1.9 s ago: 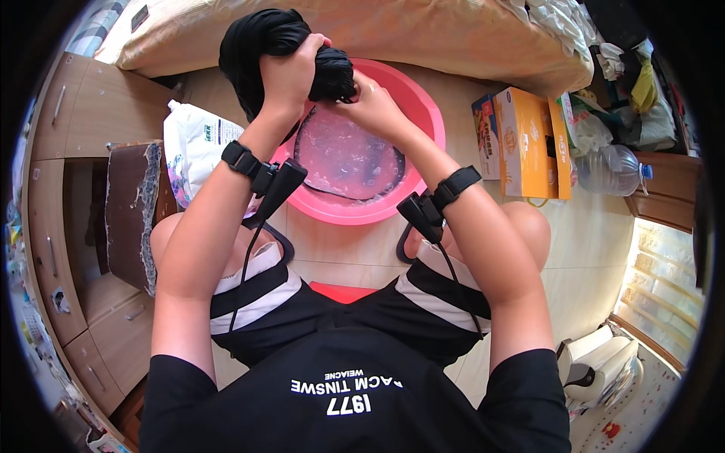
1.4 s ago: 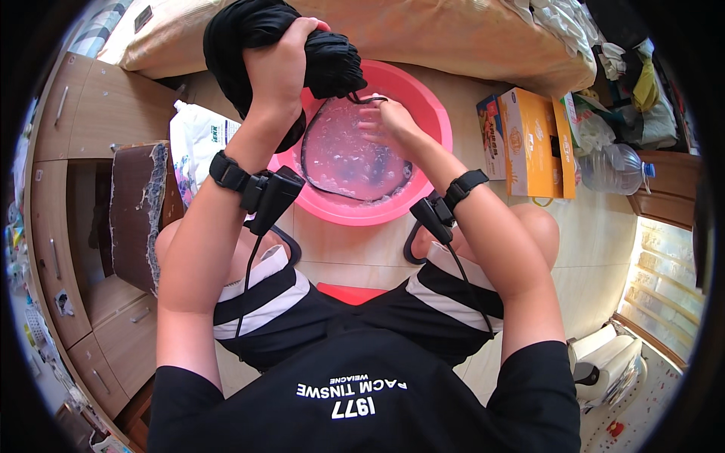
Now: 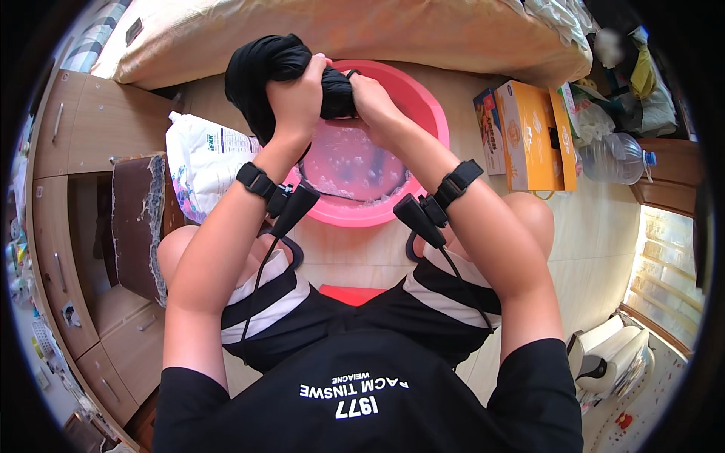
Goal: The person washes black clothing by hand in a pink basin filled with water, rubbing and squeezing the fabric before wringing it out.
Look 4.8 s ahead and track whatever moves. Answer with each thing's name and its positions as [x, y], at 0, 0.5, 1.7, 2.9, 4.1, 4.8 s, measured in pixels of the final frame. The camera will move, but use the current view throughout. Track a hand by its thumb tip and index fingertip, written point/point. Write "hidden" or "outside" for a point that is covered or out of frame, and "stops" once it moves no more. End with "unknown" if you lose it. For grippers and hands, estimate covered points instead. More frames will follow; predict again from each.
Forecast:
black garment: [281, 77] [274, 78] [295, 88] [346, 112] [339, 112] [351, 109]
left hand: [322, 57]/[329, 65] [318, 58]/[322, 66] [340, 80]/[328, 90] [343, 139]/[348, 86] [351, 132]/[352, 128] [328, 116]/[348, 84]
right hand: [346, 71]/[329, 85] [342, 51]/[309, 69] [343, 88]/[338, 115] [375, 98]/[375, 71] [383, 87]/[370, 64] [372, 117]/[371, 103]

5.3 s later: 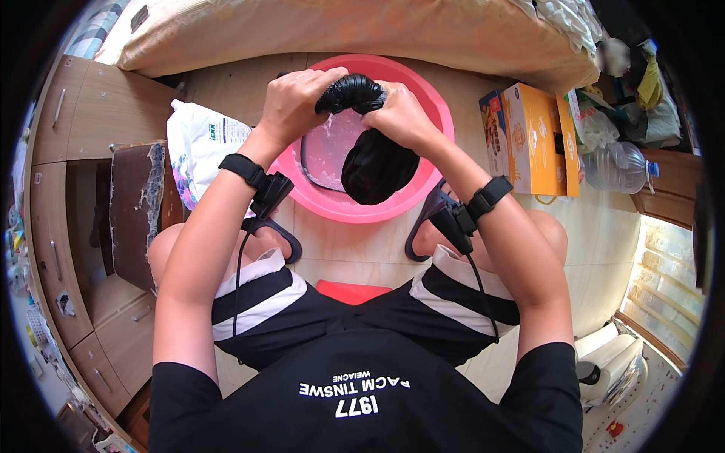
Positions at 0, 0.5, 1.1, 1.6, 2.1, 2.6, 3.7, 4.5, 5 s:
black garment: [358, 100] [354, 85] [328, 32] [338, 45] [353, 58] [337, 59] [299, 37] [305, 42] [304, 42]
left hand: [333, 95]/[345, 73] [331, 94]/[345, 63] [320, 47]/[300, 3] [318, 47]/[292, 10] [343, 66]/[326, 32] [328, 60]/[306, 36] [314, 38]/[276, 29] [319, 41]/[279, 36] [312, 34]/[268, 39]
right hand: [366, 117]/[365, 106] [360, 101]/[369, 72] [411, 58]/[394, 55] [416, 36]/[354, 37] [372, 53]/[358, 44] [379, 52]/[346, 57] [354, 59]/[303, 70] [352, 63]/[345, 65] [313, 104]/[354, 33]

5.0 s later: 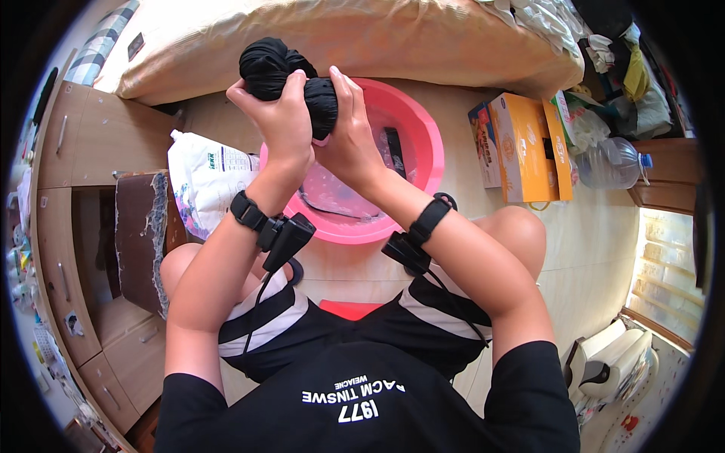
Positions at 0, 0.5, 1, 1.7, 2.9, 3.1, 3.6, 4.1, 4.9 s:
black garment: [289, 77] [291, 74] [304, 77] [302, 84] [317, 59] [317, 61] [316, 66] [330, 100] [335, 106]
left hand: [296, 69]/[256, 75] [303, 75]/[263, 66] [310, 77]/[276, 61] [290, 57]/[256, 44] [322, 60]/[280, 22] [328, 50]/[278, 5] [312, 74]/[267, 21] [329, 114]/[306, 78] [337, 130]/[332, 91]
right hand: [302, 135]/[334, 65] [306, 120]/[314, 104] [308, 124]/[316, 110] [350, 103]/[308, 100] [353, 83]/[322, 100] [362, 98]/[337, 111] [388, 39]/[329, 45] [363, 61]/[333, 78] [372, 49]/[333, 68]

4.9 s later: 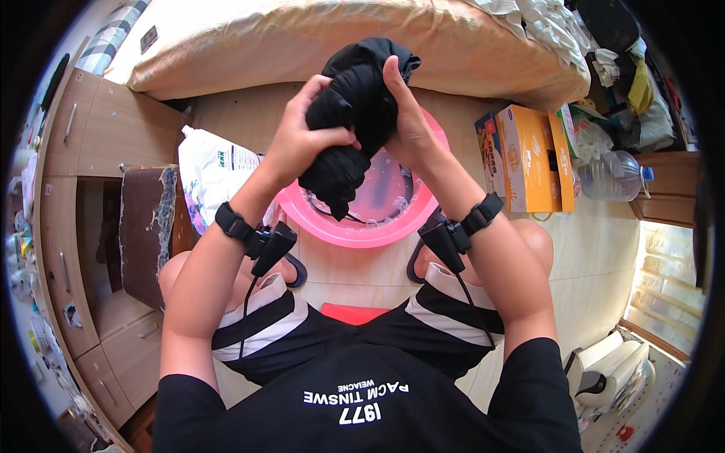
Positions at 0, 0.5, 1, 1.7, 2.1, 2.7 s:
black garment: [353, 111] [355, 119] [351, 120] [298, 95] [325, 88] [298, 97]
left hand: [354, 135]/[351, 96] [356, 148]/[332, 94] [372, 156]/[359, 112] [325, 98]/[296, 86] [331, 108]/[328, 88] [300, 107]/[295, 99]
right hand: [392, 58]/[352, 73] [372, 75]/[364, 85] [375, 73]/[331, 89] [317, 164]/[346, 83] [317, 162]/[329, 121] [334, 162]/[329, 98]

